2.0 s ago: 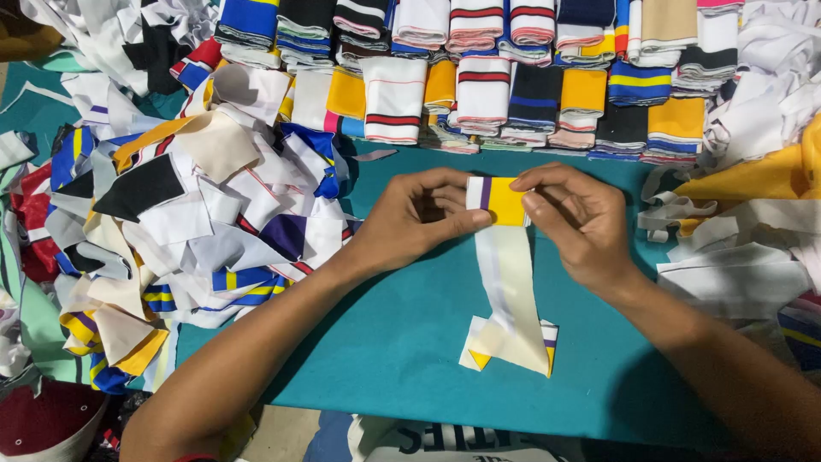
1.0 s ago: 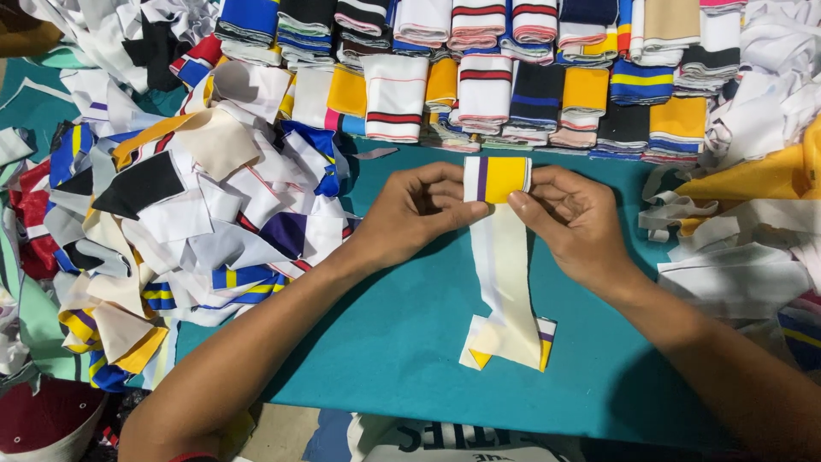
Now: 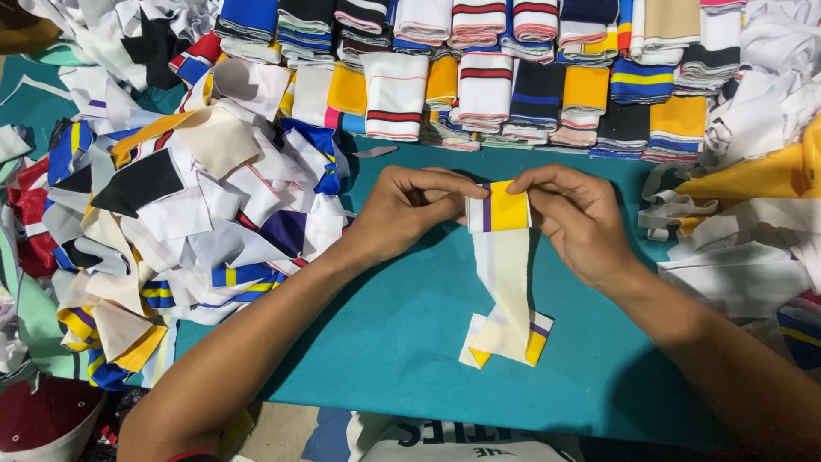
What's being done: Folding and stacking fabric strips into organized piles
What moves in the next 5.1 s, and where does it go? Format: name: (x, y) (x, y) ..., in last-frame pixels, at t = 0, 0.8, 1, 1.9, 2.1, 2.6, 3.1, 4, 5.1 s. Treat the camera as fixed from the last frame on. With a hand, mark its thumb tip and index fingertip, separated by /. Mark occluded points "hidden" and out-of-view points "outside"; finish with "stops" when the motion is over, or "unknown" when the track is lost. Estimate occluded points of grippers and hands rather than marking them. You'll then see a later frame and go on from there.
yellow and white fabric strip with purple stripe: (502, 254) (500, 239) (498, 236) (501, 242) (501, 244) (502, 236) (501, 230) (493, 227) (488, 234)
left hand: (461, 201)/(480, 187) (475, 203)/(488, 183) (473, 200)/(485, 179) (462, 197)/(477, 184) (458, 195)/(482, 184) (477, 209)/(489, 195) (475, 196)/(487, 179) (475, 199)/(486, 175) (476, 204)/(483, 174)
right hand: (531, 194)/(511, 188) (517, 202)/(517, 155) (505, 199)/(497, 187) (514, 197)/(503, 183) (532, 197)/(516, 188) (516, 202)/(522, 164) (506, 197)/(499, 185) (506, 197)/(496, 183) (532, 192)/(514, 161)

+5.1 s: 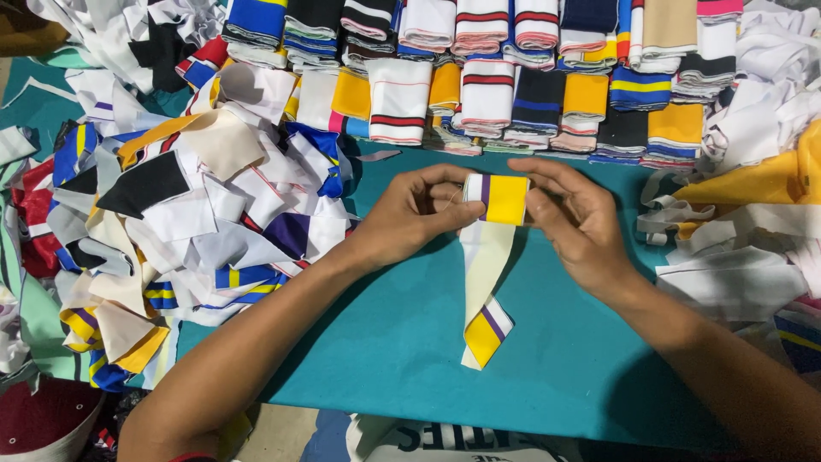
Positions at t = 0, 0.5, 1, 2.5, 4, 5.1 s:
yellow and white fabric strip with purple stripe: (490, 236) (497, 231) (498, 229) (496, 222) (498, 225) (493, 205)
right hand: (533, 195)/(516, 164) (515, 194)/(501, 184) (520, 198)/(493, 189) (511, 208)/(515, 159) (519, 196)/(510, 173) (510, 203)/(502, 174)

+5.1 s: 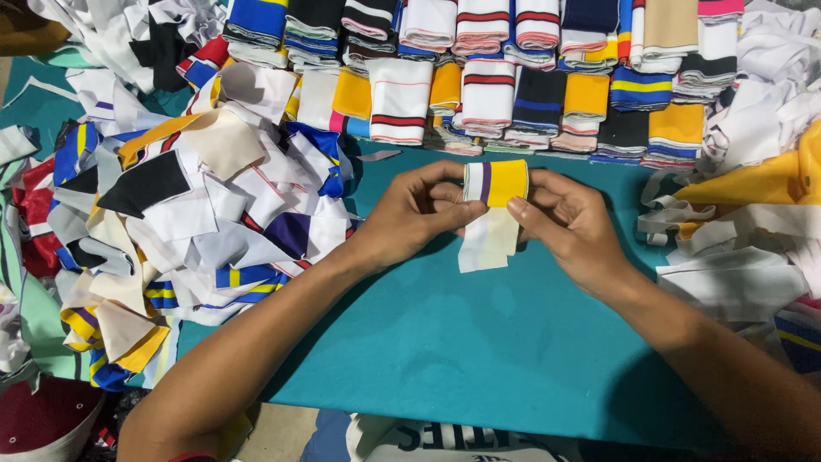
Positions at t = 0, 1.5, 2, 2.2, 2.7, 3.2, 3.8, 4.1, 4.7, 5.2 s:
yellow and white fabric strip with purple stripe: (493, 205) (493, 196) (484, 206) (488, 212) (494, 210) (482, 204) (486, 206) (494, 204) (509, 187) (590, 85)
left hand: (480, 209)/(488, 177) (474, 203)/(480, 183) (455, 178)/(481, 175) (478, 211)/(485, 178) (488, 222)/(489, 181) (486, 219)/(488, 150) (493, 218)/(492, 173) (493, 211)/(489, 176) (485, 214)/(481, 181) (478, 220)/(479, 178)
right hand: (510, 204)/(502, 174) (510, 208)/(529, 148) (522, 213)/(494, 204) (524, 218)/(509, 186) (511, 199)/(508, 179) (505, 214)/(501, 192) (507, 218)/(500, 190) (505, 213)/(499, 195) (526, 201)/(522, 178) (601, 82)/(633, 65)

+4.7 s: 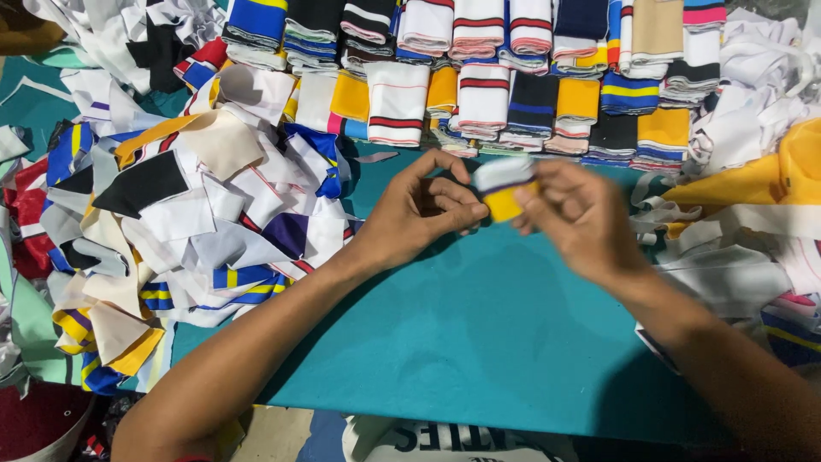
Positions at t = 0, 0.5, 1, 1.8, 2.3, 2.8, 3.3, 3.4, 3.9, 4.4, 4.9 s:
yellow and white fabric strip with purple stripe: (505, 187) (583, 88) (574, 90) (563, 98) (559, 97) (571, 104) stops
white fabric strip with red stripe: hidden hidden hidden hidden hidden hidden (282, 300) (291, 294) (390, 200) (500, 218) (480, 213)
dark purple and white fabric piece: (289, 234) (289, 234) (289, 234) (289, 234) (289, 234) (289, 234) hidden hidden hidden (478, 259) (452, 259)
left hand: (482, 213)/(478, 180) (476, 218)/(476, 178) (474, 214)/(476, 178) (473, 213)/(476, 180) (473, 210)/(478, 196) (476, 240)/(464, 248) (322, 244)/(314, 211) (312, 255)/(313, 229) (504, 220)/(508, 213) (461, 229)/(474, 202) (420, 233)/(425, 222)
right hand: (522, 201)/(518, 178) (592, 86)/(622, 70) (565, 118)/(586, 73) (558, 141)/(553, 99) (549, 141)/(545, 99) (559, 166)/(544, 130) (444, 263)/(445, 250) (441, 263)/(444, 249) (492, 246)/(504, 222) (518, 249)/(524, 204) (539, 211)/(547, 197)

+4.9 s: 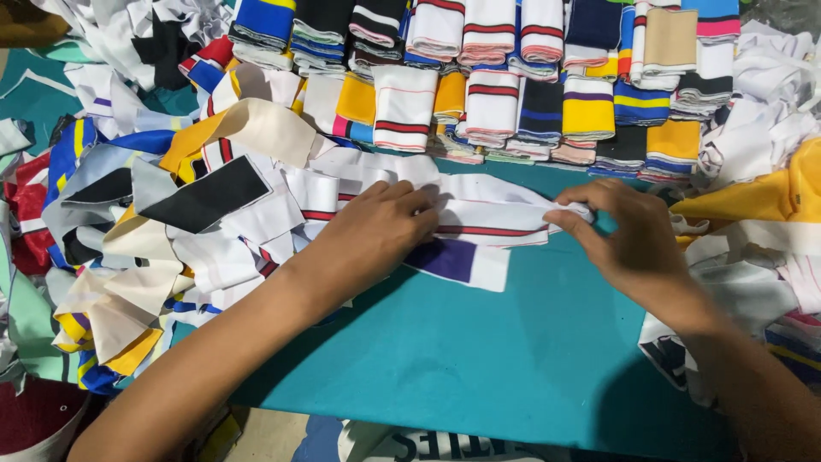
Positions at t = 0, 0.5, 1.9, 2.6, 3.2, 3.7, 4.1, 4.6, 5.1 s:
white fabric strip with red stripe: (490, 216) (512, 225) (536, 225) (558, 207) (556, 222) (519, 246) (510, 276) (480, 277) (514, 289)
dark purple and white fabric piece: (459, 262) (395, 246) hidden hidden (335, 227) stops
left hand: (428, 234)/(433, 223) (358, 217)/(388, 173) (399, 219)/(411, 169) (401, 218)/(409, 171) (434, 230)/(440, 206) (472, 211)/(491, 189) (475, 221)/(489, 185) (489, 222)/(501, 190) (490, 237)/(485, 215)
right hand: (549, 216)/(558, 202) (560, 219)/(557, 201) (614, 227)/(593, 203) (503, 233)/(484, 219) (575, 236)/(568, 204) (515, 294)/(512, 241) (521, 321)/(534, 246) (486, 377)/(453, 359) (521, 367)/(533, 350)

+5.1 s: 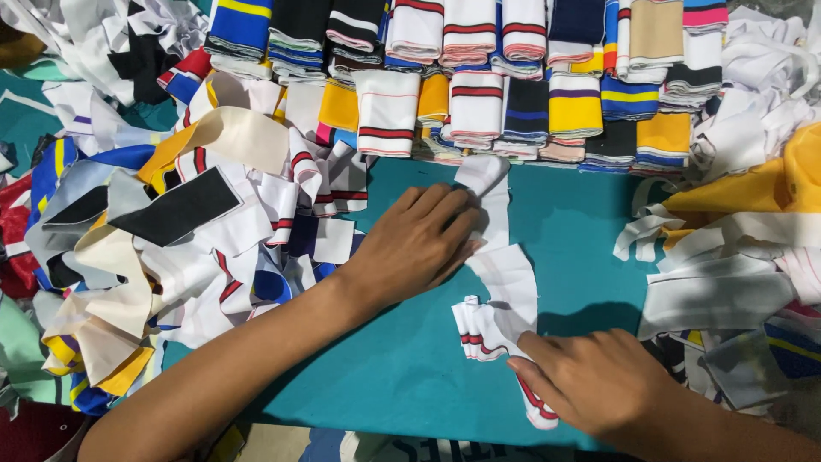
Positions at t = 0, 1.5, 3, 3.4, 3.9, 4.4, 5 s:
white fabric strip with red stripe: (507, 293) (515, 313) (507, 318) (507, 318) (507, 307) stops
left hand: (480, 241)/(474, 218) (509, 325)/(504, 263) (508, 278)/(481, 206) (492, 218)/(467, 191) (487, 202)/(489, 202) (483, 196)/(499, 182) (480, 198)/(499, 200)
right hand: (518, 371)/(530, 352) (506, 230)/(492, 203) (528, 212)/(530, 183) (526, 208)/(524, 194) (517, 211)/(520, 186) (519, 216)/(517, 205) (538, 209)/(523, 209)

